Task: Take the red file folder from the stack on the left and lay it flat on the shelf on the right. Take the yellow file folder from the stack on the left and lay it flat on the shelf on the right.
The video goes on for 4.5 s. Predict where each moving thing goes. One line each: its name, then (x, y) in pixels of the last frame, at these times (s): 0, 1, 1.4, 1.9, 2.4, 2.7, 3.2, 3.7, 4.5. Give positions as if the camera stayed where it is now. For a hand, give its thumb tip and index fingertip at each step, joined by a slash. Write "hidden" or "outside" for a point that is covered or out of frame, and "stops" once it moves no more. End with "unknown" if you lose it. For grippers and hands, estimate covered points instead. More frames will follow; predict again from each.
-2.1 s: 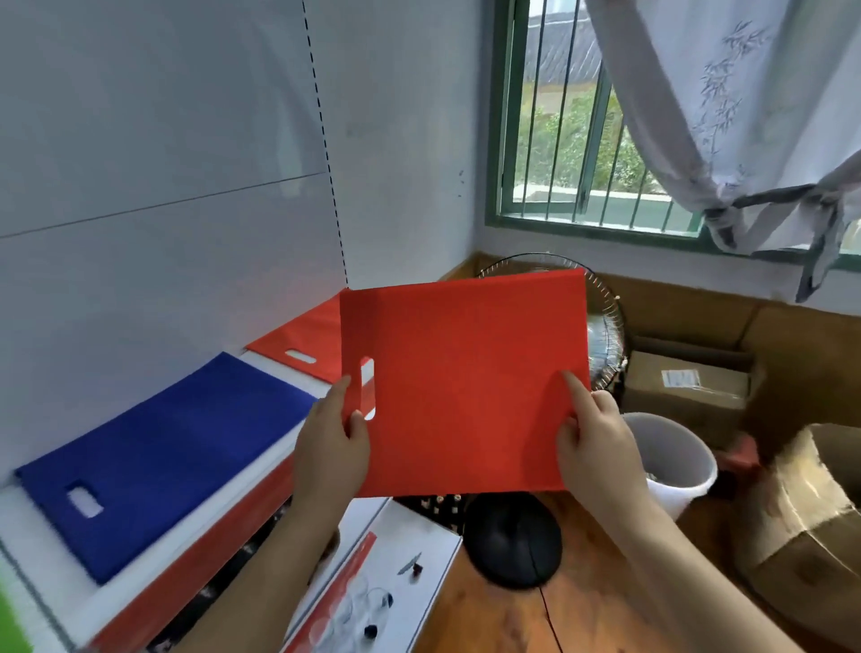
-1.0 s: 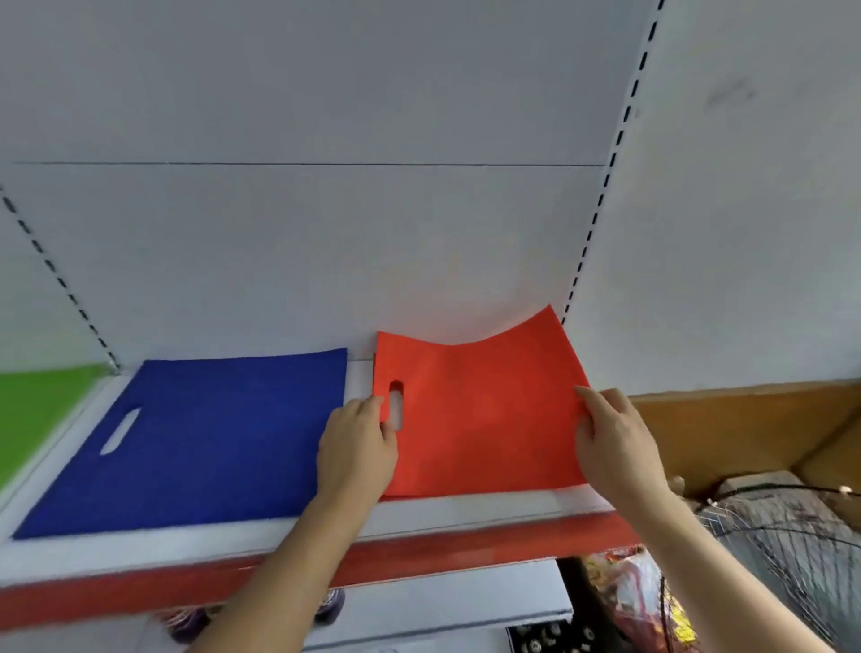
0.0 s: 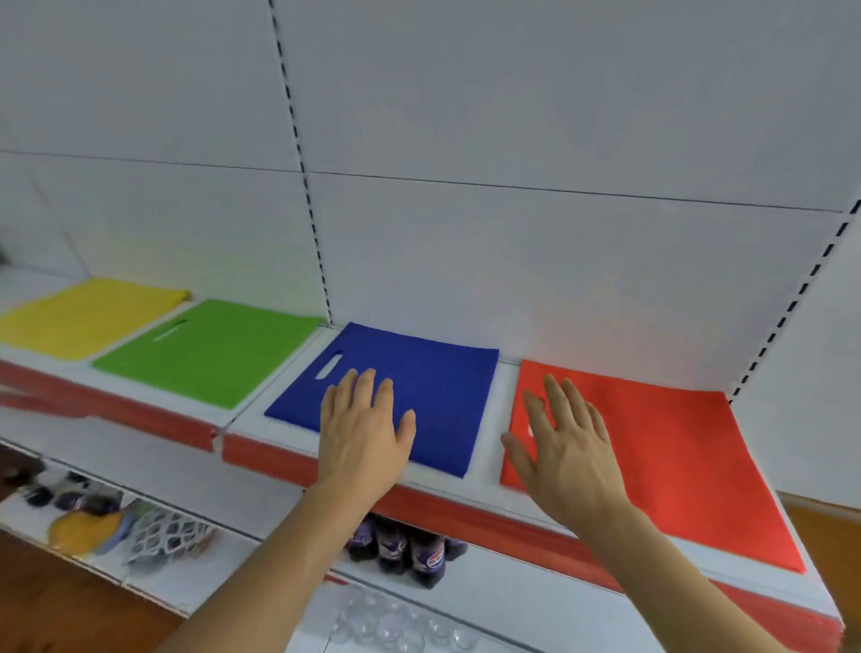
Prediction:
left hand: (409, 413)/(384, 382) outside outside outside outside outside outside outside outside
right hand: (511, 434)/(530, 395) outside/(16, 361) outside outside outside outside outside outside outside

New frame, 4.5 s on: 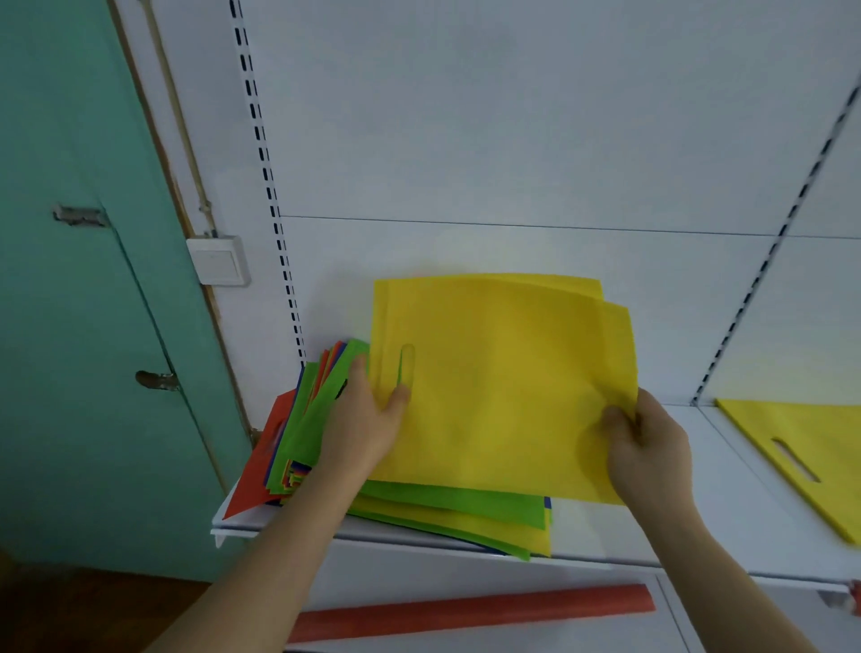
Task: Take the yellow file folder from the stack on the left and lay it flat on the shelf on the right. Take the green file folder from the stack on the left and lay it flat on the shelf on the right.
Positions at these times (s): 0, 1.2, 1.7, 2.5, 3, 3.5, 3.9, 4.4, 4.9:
yellow folder with handle slot: (500, 386) outside outside outside outside stops
green folder with handle slot: (330, 404) (330, 404) (330, 404) (330, 404) (330, 404) (330, 404) (330, 404) (330, 404) (438, 419)
left hand: (403, 386)/(367, 356) (802, 490)/(807, 471) (845, 495)/(843, 473) (797, 485)/(759, 477) (819, 490)/(761, 467) (733, 525)/(678, 489) (541, 571)/(481, 536) (396, 501)/(364, 474) (389, 451)/(348, 423)
right hand: (618, 417)/(606, 412) outside outside outside outside outside/(833, 472) (659, 554)/(637, 494) (483, 482)/(488, 441) (462, 454)/(463, 430)

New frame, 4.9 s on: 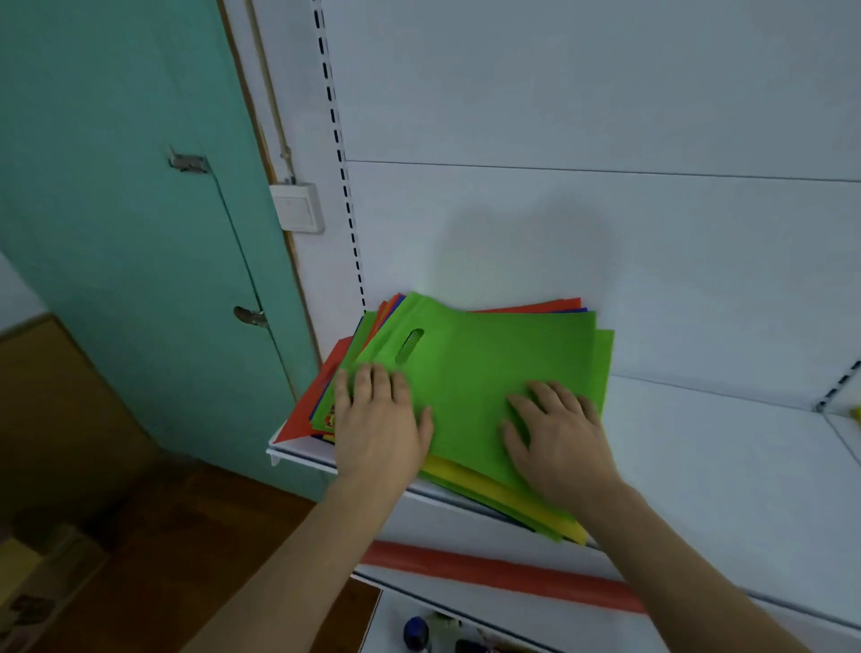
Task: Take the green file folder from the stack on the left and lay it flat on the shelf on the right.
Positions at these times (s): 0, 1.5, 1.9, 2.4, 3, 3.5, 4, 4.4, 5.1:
green folder with handle slot: (484, 384) (621, 368) (706, 424) outside hidden outside outside outside outside
left hand: (429, 408)/(393, 374) (473, 344)/(477, 322) (536, 376)/(544, 357) outside outside outside outside outside outside
right hand: (504, 422)/(511, 399) (735, 460)/(760, 457) outside unknown

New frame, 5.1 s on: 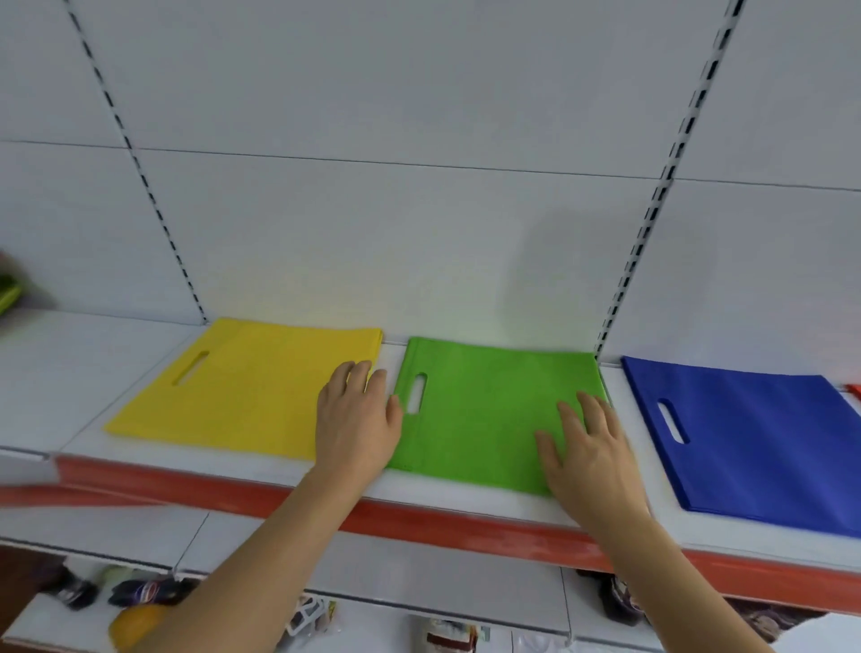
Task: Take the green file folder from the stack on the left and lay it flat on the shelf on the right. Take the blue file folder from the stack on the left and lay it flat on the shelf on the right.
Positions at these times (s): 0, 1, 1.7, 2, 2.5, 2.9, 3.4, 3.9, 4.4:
left hand: (390, 403)/(376, 383) outside outside outside outside outside outside outside outside
right hand: (541, 433)/(565, 404) outside/(37, 423) outside outside outside outside outside outside outside

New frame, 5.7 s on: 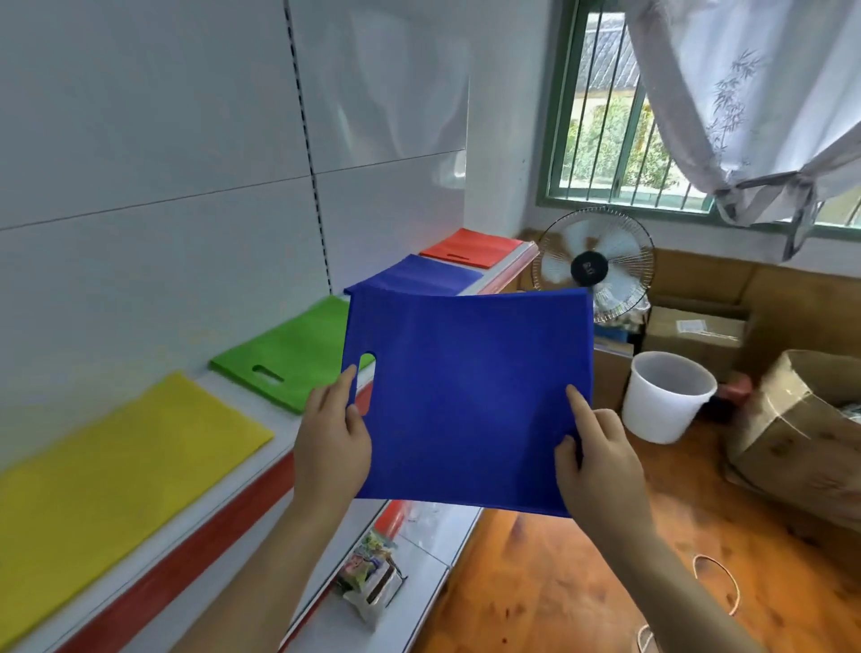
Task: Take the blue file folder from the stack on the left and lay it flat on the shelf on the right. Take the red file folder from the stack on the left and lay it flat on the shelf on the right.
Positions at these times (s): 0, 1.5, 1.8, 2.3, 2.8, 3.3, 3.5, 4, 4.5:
blue folder with handle slot: (471, 397) (434, 276) (425, 282) (425, 281) (433, 275) (433, 275) (433, 275) hidden hidden
left hand: (348, 407)/(347, 366) (388, 299)/(378, 291) (384, 312)/(370, 306) (384, 313)/(380, 320) (396, 302)/(374, 304) (397, 327)/(358, 335) (379, 363)/(332, 375) (268, 579)/(178, 650) outside
right hand: (571, 443)/(575, 395) (478, 263)/(466, 255) (459, 268)/(448, 261) (450, 280)/(448, 279) (447, 276)/(439, 269) (423, 302)/(398, 295) (405, 327)/(372, 317) (297, 480)/(246, 467) outside

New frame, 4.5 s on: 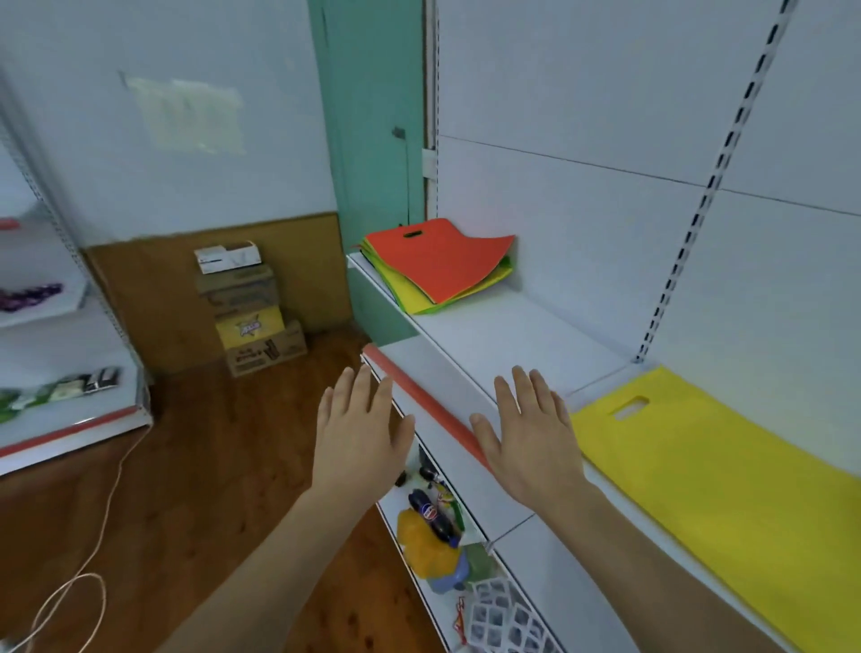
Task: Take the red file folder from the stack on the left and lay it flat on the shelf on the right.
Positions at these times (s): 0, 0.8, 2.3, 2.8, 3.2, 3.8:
red folder with handle slot: (440, 257) (440, 257) (449, 266) (450, 266) (472, 243) (479, 237)
left hand: (409, 413)/(387, 380) (374, 282)/(370, 270) (410, 276)/(426, 248) (415, 267)/(423, 259) (438, 240)/(444, 231) (440, 223)/(443, 224)
right hand: (479, 416)/(504, 385) (414, 292)/(443, 286) (473, 292)/(506, 292) (497, 295)/(502, 291) (509, 273)/(510, 261) (506, 290)/(514, 277)

